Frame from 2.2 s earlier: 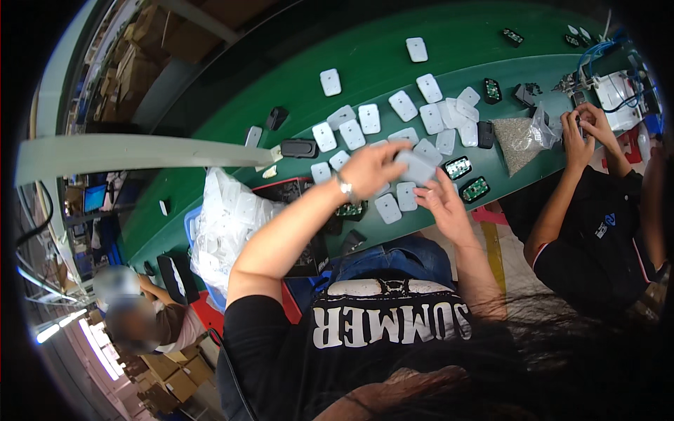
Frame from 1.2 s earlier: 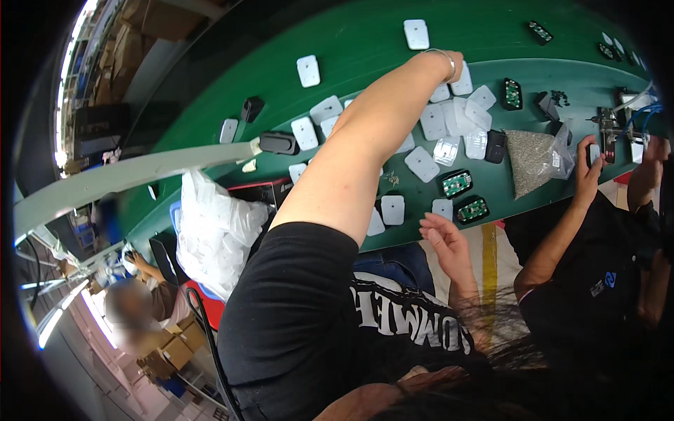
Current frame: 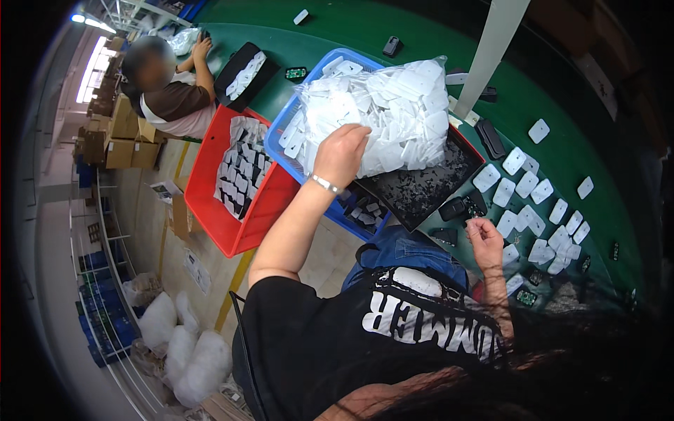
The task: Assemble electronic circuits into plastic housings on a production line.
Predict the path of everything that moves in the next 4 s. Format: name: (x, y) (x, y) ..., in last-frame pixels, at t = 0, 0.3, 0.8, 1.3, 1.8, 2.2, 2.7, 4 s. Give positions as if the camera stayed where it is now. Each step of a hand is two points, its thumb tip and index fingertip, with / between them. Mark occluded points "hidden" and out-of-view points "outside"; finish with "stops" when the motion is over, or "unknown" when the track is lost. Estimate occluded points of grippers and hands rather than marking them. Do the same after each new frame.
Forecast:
white plastic cover: hidden hidden (365, 138) (390, 195) (398, 186) (401, 189) (399, 195) (465, 230)
small black button: hidden hidden hidden hidden (426, 179) (423, 175) (425, 173) (470, 236)
left hand: (376, 137)/(376, 132) (389, 117)/(384, 113) (358, 135)/(360, 120) (384, 180)/(393, 174) (401, 185)/(401, 166) (403, 186)/(402, 170) (401, 190)/(402, 177) (464, 238)/(476, 226)
right hand: (475, 225)/(473, 223) (468, 238)/(466, 238) (428, 195)/(429, 189) (424, 189)/(424, 187) (431, 182)/(433, 179) (432, 178)/(435, 175) (435, 177)/(436, 173) (486, 253)/(485, 241)

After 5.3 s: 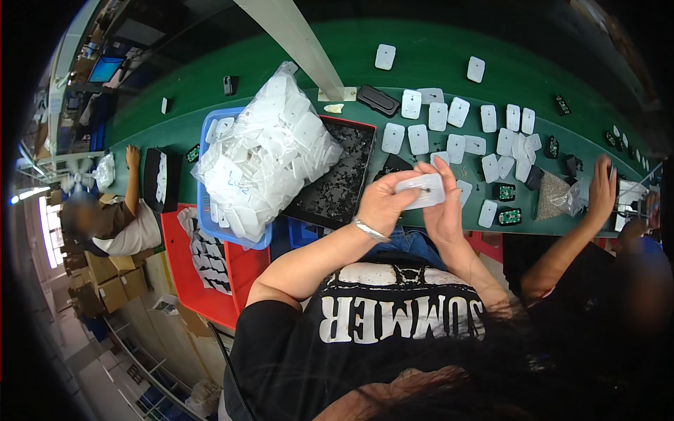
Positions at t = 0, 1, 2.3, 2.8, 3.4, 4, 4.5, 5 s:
white plastic cover: (421, 191) (461, 235) (444, 218) (448, 214) (447, 198) hidden hidden (424, 210)
black housing with green circuit board: (392, 215) (392, 215) (412, 206) (409, 199) (435, 198) (434, 197) (427, 200) (418, 206)
small black button: (425, 191) (465, 232) (447, 214) (451, 212) hidden hidden hidden hidden
left hand: (423, 195)/(427, 177) (396, 212)/(393, 187) (417, 204)/(425, 186) (409, 183)/(421, 176) (435, 217)/(452, 191) (432, 220)/(448, 194) (430, 227)/(441, 188) (423, 225)/(431, 193)
right hand: (457, 186)/(438, 163) (488, 216)/(472, 215) (472, 191)/(450, 195) (484, 194)/(454, 190) (480, 187)/(435, 172) (472, 185)/(431, 173) (472, 189)/(436, 176) (427, 220)/(425, 199)

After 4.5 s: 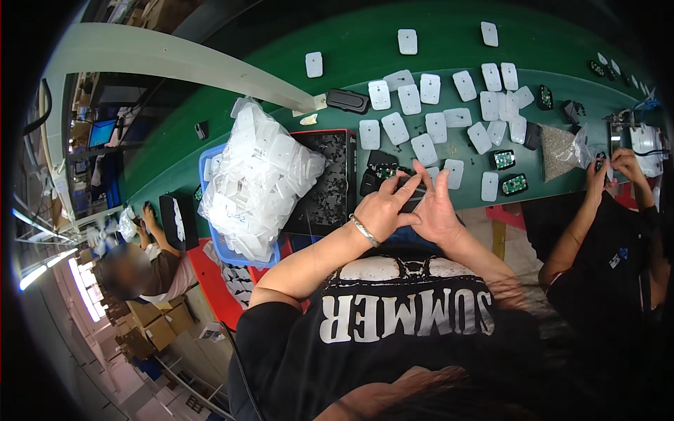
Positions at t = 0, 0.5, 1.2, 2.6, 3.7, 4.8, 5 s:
white plastic cover: hidden (413, 202) (452, 205) (469, 192) stops
black housing with green circuit board: (411, 193) (406, 200) (452, 200) (472, 197) (472, 197) hidden hidden
white plastic cover: hidden hidden hidden hidden (229, 183) (317, 254) (320, 254)
left hand: (421, 219)/(422, 177) (415, 218)/(416, 183) (454, 220)/(460, 190) (389, 232)/(389, 219) (226, 187)/(227, 184) (308, 235)/(322, 225) (311, 239)/(318, 230)
right hand: (455, 170)/(418, 164) (420, 211)/(415, 189) (459, 215)/(464, 190) (492, 191)/(499, 177) (389, 226)/(388, 219) (345, 182)/(346, 175) (346, 179)/(350, 171)

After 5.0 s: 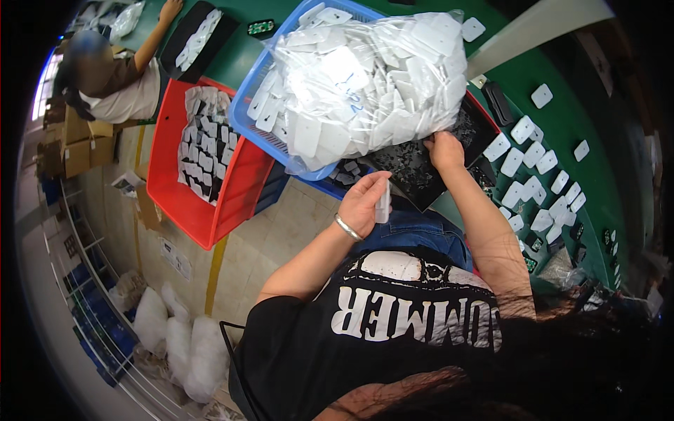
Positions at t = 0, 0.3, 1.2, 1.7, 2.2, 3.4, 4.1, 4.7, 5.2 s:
white plastic cover: (382, 201) (402, 193) (496, 224) (514, 220) (510, 217) (503, 215) (495, 226) (499, 219) (496, 220)
left hand: (388, 180)/(396, 176) (401, 182)/(407, 168) (498, 231)/(509, 203) (511, 236)/(523, 211) (505, 233)/(519, 205) (504, 225)/(516, 206) (494, 236)/(505, 216) (500, 230)/(510, 213) (497, 228)/(508, 214)
right hand: (432, 145)/(439, 142) (436, 148)/(441, 145) (511, 231)/(514, 228) (519, 229)/(524, 230) (517, 223)/(521, 230) (512, 230)/(517, 228) (510, 235)/(513, 234) (507, 236)/(514, 236) (500, 230)/(502, 221)

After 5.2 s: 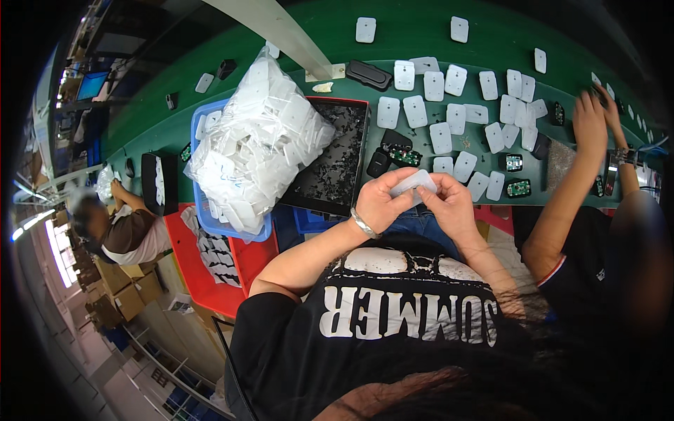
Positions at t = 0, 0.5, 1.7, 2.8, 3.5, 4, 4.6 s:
white plastic cover: (414, 185) (418, 180) (485, 220) (476, 188) hidden hidden (437, 174)
black housing with green circuit board: (512, 162) (512, 162) (512, 162) (446, 156) (420, 165) (421, 169) (421, 172)
small black button: hidden (424, 175) (489, 217) (481, 184) hidden hidden hidden
left hand: (415, 193)/(421, 172) (421, 184)/(423, 163) (481, 181)/(488, 164) (442, 156)/(444, 129) (433, 183)/(419, 149) (437, 188)/(424, 154) (439, 197)/(438, 154)
right hand: (425, 191)/(427, 181) (450, 158)/(418, 152) (509, 209)/(491, 200) (503, 163)/(477, 162) (463, 147)/(410, 139) (461, 155)/(416, 143) (456, 172)/(426, 159)

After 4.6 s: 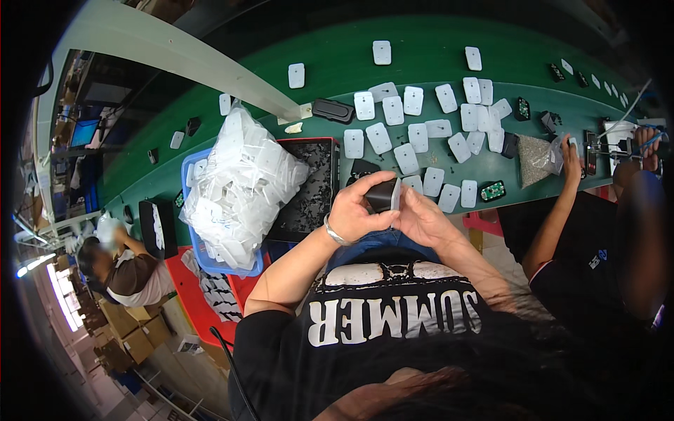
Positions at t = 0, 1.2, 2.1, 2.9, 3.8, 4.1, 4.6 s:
white plastic cover: (396, 196) (385, 216) (384, 207) (380, 210) hidden hidden hidden
black housing with green circuit board: (382, 196) (382, 221) (385, 210) (380, 213) hidden hidden hidden
white plastic cover: hidden hidden hidden hidden (238, 168) (223, 192) (262, 239)
left hand: (402, 216)/(396, 176) (386, 215)/(387, 197) (378, 229)/(378, 218) (369, 210)/(367, 201) (253, 174)/(230, 160) (229, 199)/(221, 191) (269, 246)/(262, 238)
right hand: (417, 189)/(389, 183) (393, 222)/(393, 211) (402, 216)/(410, 208) (409, 203)/(413, 209) (354, 226)/(358, 226) (327, 205)/(323, 198) (330, 197)/(328, 195)

